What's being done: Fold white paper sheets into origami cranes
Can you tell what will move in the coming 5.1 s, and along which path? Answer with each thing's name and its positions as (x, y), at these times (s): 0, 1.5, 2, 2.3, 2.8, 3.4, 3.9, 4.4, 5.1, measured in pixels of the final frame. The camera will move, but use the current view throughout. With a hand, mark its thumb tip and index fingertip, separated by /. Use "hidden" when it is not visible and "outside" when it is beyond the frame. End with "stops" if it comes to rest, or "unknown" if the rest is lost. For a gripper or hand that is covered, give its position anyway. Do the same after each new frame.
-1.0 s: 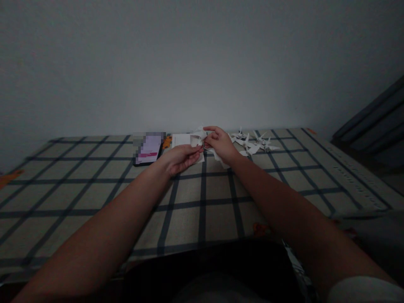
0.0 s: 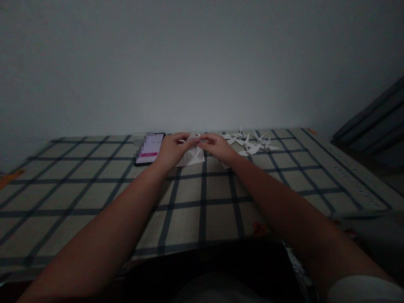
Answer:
partly folded white paper crane: (194, 142) (194, 143) (193, 144) (193, 144) (199, 134) (197, 140) (200, 138) (200, 139) (197, 141)
left hand: (200, 140)/(197, 141) (196, 138)/(194, 142) (196, 137)/(192, 144) (192, 133)/(194, 136) (190, 131)/(191, 130) (190, 135)/(196, 136) (192, 136)/(196, 138) (196, 136)/(197, 139) (199, 142)/(199, 141)
right hand: (197, 144)/(196, 142) (195, 146)/(196, 149) (195, 146)/(195, 149) (196, 145)/(195, 149) (203, 135)/(202, 139) (199, 140)/(197, 141) (201, 137)/(200, 142) (200, 138)/(201, 142) (199, 140)/(200, 143)

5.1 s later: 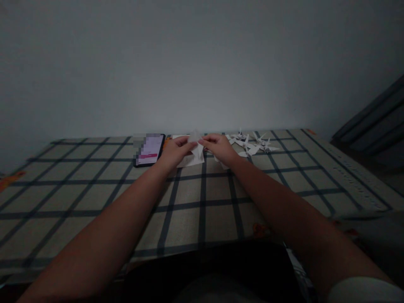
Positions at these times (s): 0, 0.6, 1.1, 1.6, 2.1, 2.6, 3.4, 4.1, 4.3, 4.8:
left hand: (198, 143)/(198, 142) (195, 138)/(197, 142) (197, 140)/(200, 140) (199, 141)/(201, 139) (202, 153)/(200, 152) (200, 155)/(199, 156) (199, 142)/(201, 143) (200, 142)/(198, 143) (200, 142)/(198, 143) (200, 144)/(197, 147)

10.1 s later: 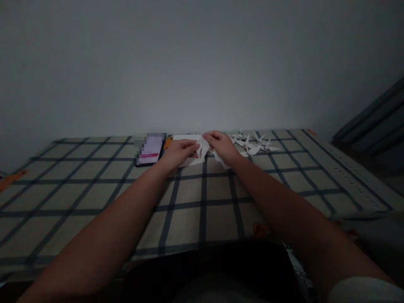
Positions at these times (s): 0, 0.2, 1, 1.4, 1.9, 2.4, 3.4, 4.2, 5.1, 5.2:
left hand: (203, 146)/(202, 147) (199, 143)/(199, 139) (201, 147)/(196, 132) (203, 149)/(197, 133) (204, 150)/(199, 133) (203, 152)/(199, 134) (195, 140)/(191, 130) (203, 147)/(199, 153) stops

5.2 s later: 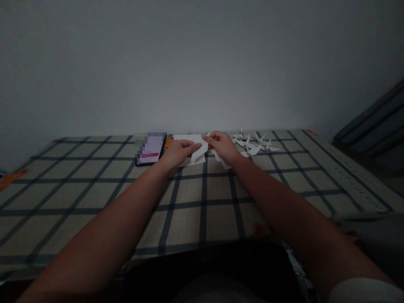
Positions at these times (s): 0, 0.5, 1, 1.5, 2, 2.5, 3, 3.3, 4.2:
partly folded white paper crane: (200, 149) (199, 142) (196, 143) (196, 145) (197, 148) (198, 146) (198, 146) (197, 142) (198, 142)
right hand: (201, 136)/(208, 143) (199, 140)/(206, 144) (199, 141)/(206, 143) (199, 150)/(196, 145) (200, 150)/(198, 151) (201, 144)/(201, 146) (200, 144)/(200, 145) (201, 140)/(203, 134) (200, 141)/(202, 144)

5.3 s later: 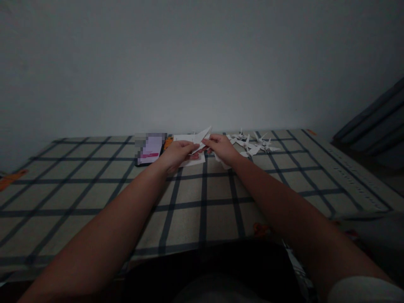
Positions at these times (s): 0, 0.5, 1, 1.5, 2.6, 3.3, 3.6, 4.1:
right hand: (201, 140)/(200, 143) (200, 141)/(203, 145) (202, 140)/(205, 144) (201, 140)/(205, 146) (201, 139)/(204, 144) (201, 138)/(205, 144) (202, 135)/(205, 145) (205, 131)/(202, 136)

